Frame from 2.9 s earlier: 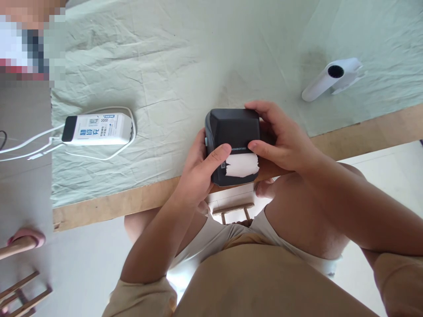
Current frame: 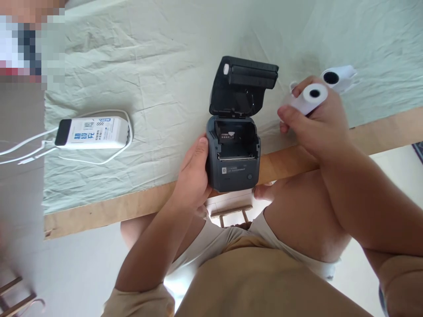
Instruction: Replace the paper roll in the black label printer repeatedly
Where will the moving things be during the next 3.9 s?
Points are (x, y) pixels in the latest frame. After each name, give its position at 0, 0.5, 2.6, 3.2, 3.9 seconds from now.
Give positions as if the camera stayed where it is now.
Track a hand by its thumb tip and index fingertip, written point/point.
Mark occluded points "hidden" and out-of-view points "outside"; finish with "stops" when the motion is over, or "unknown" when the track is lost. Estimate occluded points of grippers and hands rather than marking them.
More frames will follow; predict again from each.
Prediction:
white paper roll with narrow core: (308, 100) (271, 113) (273, 116) stops
white paper roll with wide black core: (332, 80) (332, 80) (337, 71) (235, 143) (237, 153)
right hand: (266, 109)/(286, 104) (259, 127)/(261, 108) (306, 88)/(335, 51) (244, 141)/(237, 145) (243, 162)/(241, 175)

